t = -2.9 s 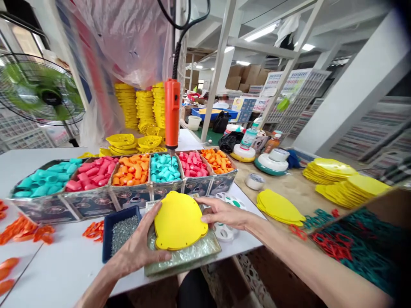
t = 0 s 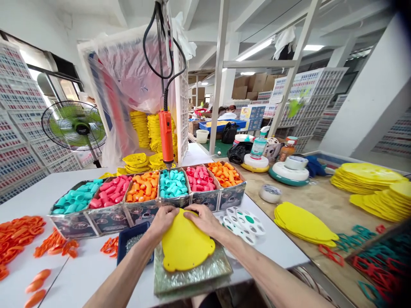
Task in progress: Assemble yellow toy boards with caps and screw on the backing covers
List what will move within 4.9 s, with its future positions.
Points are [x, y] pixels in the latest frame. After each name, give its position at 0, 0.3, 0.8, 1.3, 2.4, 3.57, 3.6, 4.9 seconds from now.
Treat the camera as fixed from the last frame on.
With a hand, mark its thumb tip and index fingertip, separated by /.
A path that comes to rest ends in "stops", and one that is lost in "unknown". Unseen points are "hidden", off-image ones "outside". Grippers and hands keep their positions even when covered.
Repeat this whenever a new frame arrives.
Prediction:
orange electric screwdriver: [166, 137] [166, 137] [166, 137] hidden [145, 146] [129, 170] [129, 170] [169, 157]
left hand: [180, 209]/[182, 217] [178, 208]/[181, 216] [151, 233]/[153, 228] [142, 252]/[145, 253] [148, 234]/[150, 241] [162, 234]/[167, 237] [162, 234]/[167, 237] [171, 211]/[174, 216]
right hand: [185, 213]/[180, 212] [186, 212]/[180, 211] [193, 175]/[194, 165] unknown

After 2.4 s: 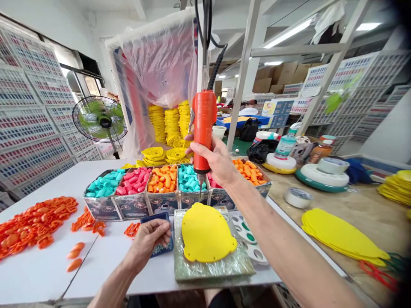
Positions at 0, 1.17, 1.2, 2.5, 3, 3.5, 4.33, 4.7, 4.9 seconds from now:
orange electric screwdriver: [204, 132] [195, 153] [195, 153] [208, 147] [204, 149] [203, 152] [216, 142] [235, 137] hidden
left hand: [171, 223]/[171, 230] [186, 224]/[189, 228] [186, 224]/[189, 228] [191, 204]/[193, 209] [195, 206]/[196, 216] [195, 207]/[196, 216] [190, 202]/[190, 211] [198, 216]/[199, 221] [200, 221]/[201, 229]
right hand: [191, 144]/[192, 135] [179, 165]/[182, 157] [179, 165]/[182, 158] [194, 159]/[199, 151] [191, 163]/[198, 154] [191, 167]/[198, 161] [198, 159]/[205, 151] [200, 159]/[207, 150] [199, 163]/[205, 149]

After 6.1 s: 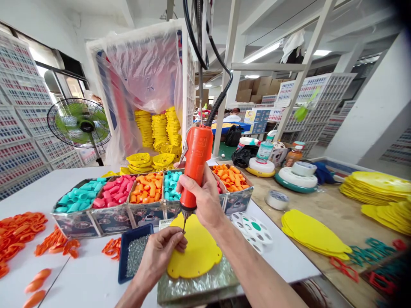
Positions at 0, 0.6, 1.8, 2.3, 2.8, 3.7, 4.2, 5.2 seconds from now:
orange electric screwdriver: [195, 166] [196, 167] [216, 171] [216, 174] [215, 173] [214, 170] [212, 173] [212, 174]
left hand: [185, 233]/[186, 237] [185, 235]/[187, 239] [197, 238]/[200, 248] [197, 237]/[200, 247] [194, 235]/[199, 245] [197, 238]/[197, 239] [198, 239]/[198, 239] [197, 239]/[200, 238]
right hand: [180, 177]/[186, 168] [181, 177]/[187, 168] [202, 179]/[208, 172] [202, 185]/[207, 177] unknown

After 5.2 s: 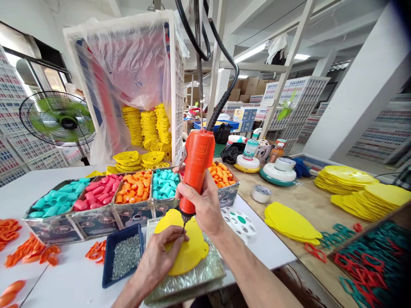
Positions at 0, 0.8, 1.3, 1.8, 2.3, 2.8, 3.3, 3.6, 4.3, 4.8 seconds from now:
orange electric screwdriver: [196, 171] [197, 170] [196, 171] [200, 169] [214, 172] [220, 185] [221, 187] [220, 190] [221, 196] [226, 168]
left hand: [184, 237]/[187, 235] [183, 237]/[186, 235] [183, 236]/[188, 236] [182, 234]/[188, 233] [192, 224]/[195, 233] [208, 226]/[211, 235] [207, 228]/[212, 229] [207, 228]/[212, 227] [214, 227]/[216, 211] [200, 218]/[204, 229]
right hand: [179, 185]/[184, 172] [180, 184]/[186, 169] [179, 185]/[184, 171] [184, 183]/[188, 168] [197, 188]/[201, 174] [203, 203]/[207, 188] [205, 204]/[209, 189] [205, 208]/[209, 196] [202, 219]/[206, 205] [209, 188]/[213, 174]

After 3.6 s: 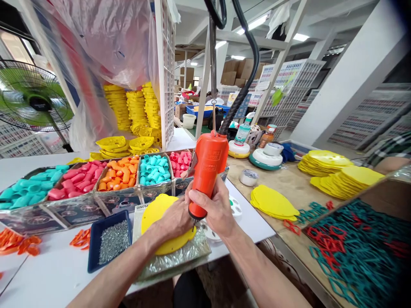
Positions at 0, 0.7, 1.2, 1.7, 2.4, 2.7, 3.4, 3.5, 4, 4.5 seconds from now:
orange electric screwdriver: [206, 175] [207, 180] [212, 149] [187, 149] [186, 156] [184, 158] [180, 163] [180, 163] [170, 186] [169, 194]
left hand: [194, 212]/[200, 210] [201, 210]/[204, 195] [187, 203]/[190, 214] [175, 229]/[174, 237] [174, 231]/[176, 233] [174, 231]/[176, 234] [174, 234]/[176, 238] [173, 234]/[175, 239] [161, 222]/[163, 223] [161, 221]/[165, 227]
right hand: [189, 193]/[194, 181] [186, 205]/[191, 190] [192, 172]/[198, 157] [165, 168]/[173, 150] [164, 176]/[172, 157] [162, 178]/[170, 160] [158, 187]/[167, 165] [159, 187]/[166, 165] [150, 211]/[158, 190] [149, 222]/[157, 200]

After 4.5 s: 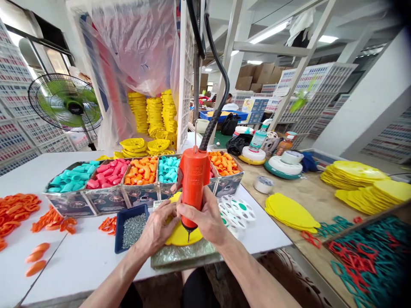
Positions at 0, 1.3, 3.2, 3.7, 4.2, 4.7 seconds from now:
yellow toy board with backing cover: [182, 222] [183, 223] [170, 223] [167, 225] stops
orange electric screwdriver: [193, 187] [182, 170] [164, 188] [188, 162] [186, 164] [185, 166]
left hand: [180, 214]/[182, 220] [176, 231]/[174, 237] [172, 217]/[178, 202] [140, 221]/[143, 221] [141, 223]/[140, 232] [138, 223]/[142, 229]
right hand: [178, 208]/[182, 192] [164, 187]/[170, 171] [145, 212]/[154, 197] [170, 179]/[176, 164] stops

